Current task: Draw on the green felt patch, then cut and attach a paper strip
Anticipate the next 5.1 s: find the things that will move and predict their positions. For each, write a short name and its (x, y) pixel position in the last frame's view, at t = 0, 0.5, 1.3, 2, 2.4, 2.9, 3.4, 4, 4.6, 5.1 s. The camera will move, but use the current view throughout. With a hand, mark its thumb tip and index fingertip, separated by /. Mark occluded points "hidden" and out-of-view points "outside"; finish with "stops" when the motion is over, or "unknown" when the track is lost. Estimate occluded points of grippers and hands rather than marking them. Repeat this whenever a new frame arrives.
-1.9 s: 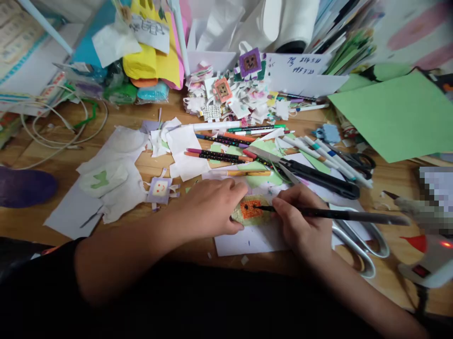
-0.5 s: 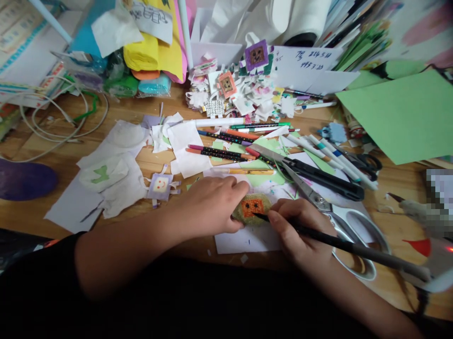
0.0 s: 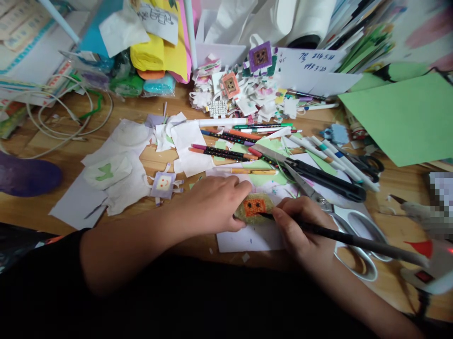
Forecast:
black marker pen: (340, 237) (337, 240) (344, 225) (326, 208) (311, 215) (306, 211) (305, 208) (356, 223) (369, 222) (310, 226)
green felt patch with orange face: (254, 206) (254, 206) (254, 206) (254, 206) (254, 206) (254, 206) (254, 206) (254, 206) (250, 210) (244, 216)
left hand: (244, 223)/(243, 195) (243, 221)/(243, 196) (244, 226)/(244, 196) (249, 201)/(262, 191) (261, 226)/(256, 217) (267, 228)/(268, 219) (278, 225)/(280, 226) (234, 227)/(231, 198) (240, 230)/(237, 202) (241, 236)/(236, 202)
right hand: (274, 212)/(282, 223) (269, 215)/(278, 224) (293, 202)/(302, 216) (344, 219)/(337, 213) (343, 235)/(342, 241) (339, 235)/(333, 234) (324, 229)/(322, 228) (349, 207)/(339, 204) (339, 197)/(351, 203) (307, 234)/(305, 229)

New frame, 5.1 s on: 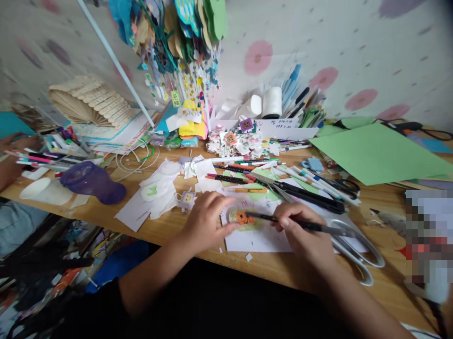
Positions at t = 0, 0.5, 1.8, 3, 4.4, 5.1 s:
black marker pen: (294, 224) (207, 180) (191, 179) stops
green felt patch with orange face: (244, 218) (245, 220) (280, 195) (251, 223) (248, 225) (248, 227)
white oval patch with green bow: (154, 190) (154, 190) (158, 180) hidden hidden hidden
left hand: (240, 225)/(236, 202) (191, 193)/(193, 191) (150, 185)/(150, 181) (234, 217)/(236, 202) (235, 241)/(238, 213) (160, 214)/(161, 211)

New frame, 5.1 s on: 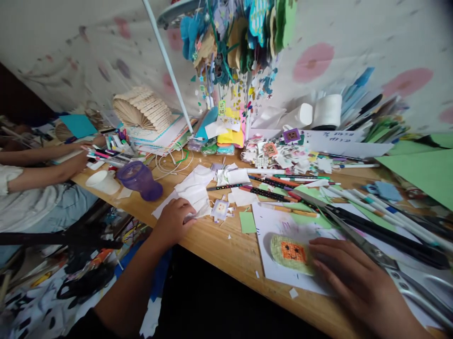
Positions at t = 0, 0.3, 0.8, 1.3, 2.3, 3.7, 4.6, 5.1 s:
white tissue sheet: (194, 195) (187, 193) (175, 179) (296, 238) (189, 207) (187, 215) stops
small white paper strip: hidden hidden hidden hidden hidden (295, 203) (298, 201) (304, 203)
left hand: (194, 218)/(195, 214) (181, 200)/(178, 201) (165, 183)/(162, 181) (259, 237)/(260, 215) (174, 201)/(174, 189) unknown
right hand: (320, 267)/(310, 251) (319, 267)/(309, 251) (325, 268)/(315, 250) (303, 232)/(282, 215) (230, 174)/(224, 176) (296, 216)/(289, 197) (297, 218)/(295, 192) (306, 201)/(305, 205)

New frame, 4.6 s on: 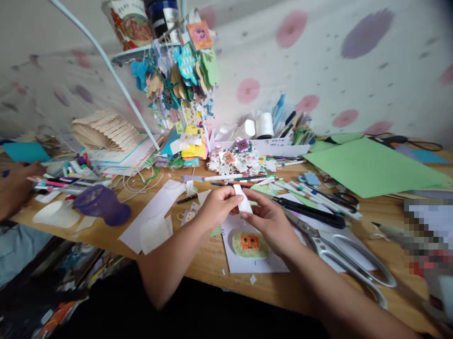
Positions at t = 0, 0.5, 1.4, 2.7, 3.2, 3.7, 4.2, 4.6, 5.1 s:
small white paper strip: (242, 199) (249, 200) (244, 202) (246, 196) (249, 207) (248, 205) (244, 205) (247, 188) (235, 190)
left hand: (246, 197)/(243, 202) (247, 194)/(242, 200) (245, 196)/(242, 197) (235, 194)/(234, 195) (245, 207)/(238, 204) (248, 214)/(250, 205) (243, 206)/(241, 206) (252, 200)/(252, 193) (246, 199)/(244, 198)
right hand: (242, 213)/(240, 192) (248, 197)/(250, 201) (244, 205)/(245, 202) (263, 203)/(265, 202) (256, 201)/(263, 206) (251, 204)/(252, 204) (248, 205)/(249, 204) (256, 199)/(258, 203) (245, 199)/(245, 200)

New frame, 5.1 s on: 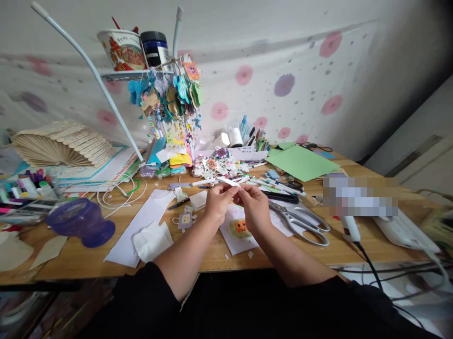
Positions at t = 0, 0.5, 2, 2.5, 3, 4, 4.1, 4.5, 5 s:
large silver scissors: (283, 211) (283, 211) (261, 237) (261, 230) (260, 233) (256, 229) stops
left hand: (238, 188)/(236, 189) (231, 183)/(227, 185) (227, 180)/(225, 185) (229, 181)/(227, 185) (228, 180)/(225, 184) (229, 182)/(225, 186) stops
right hand: (238, 187)/(237, 190) (243, 194)/(240, 192) (281, 251)/(261, 255) (276, 238)/(265, 253) (276, 244)/(257, 257) (268, 242)/(260, 263) (267, 242)/(256, 256) (271, 244)/(249, 237) (270, 243)/(247, 236)

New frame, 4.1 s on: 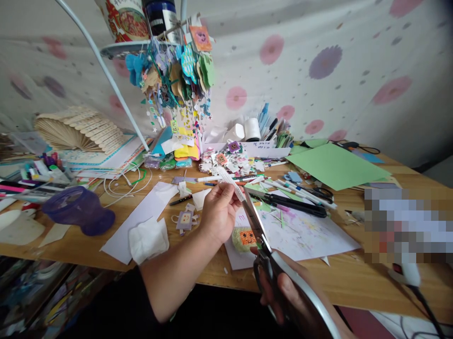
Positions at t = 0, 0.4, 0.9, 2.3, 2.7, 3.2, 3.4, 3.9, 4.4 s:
small white paper strip: (232, 185) (234, 184) (235, 184) (238, 182) (238, 185) (244, 185) (244, 184) (244, 185) (236, 186)
left hand: (235, 185)/(231, 189) (237, 185)/(233, 190) (238, 186)/(234, 190) (242, 187)/(237, 192) (243, 189)/(238, 193) (249, 194)/(242, 196) (250, 195)/(242, 198) (248, 195)/(245, 196) (211, 172)/(233, 173)
right hand: (278, 273)/(261, 283) (284, 279)/(254, 256) (282, 275)/(251, 254) (276, 267)/(252, 251) (292, 271)/(272, 302) (292, 266)/(262, 279) (284, 263)/(250, 250) (280, 269)/(252, 250) (282, 277)/(256, 263)

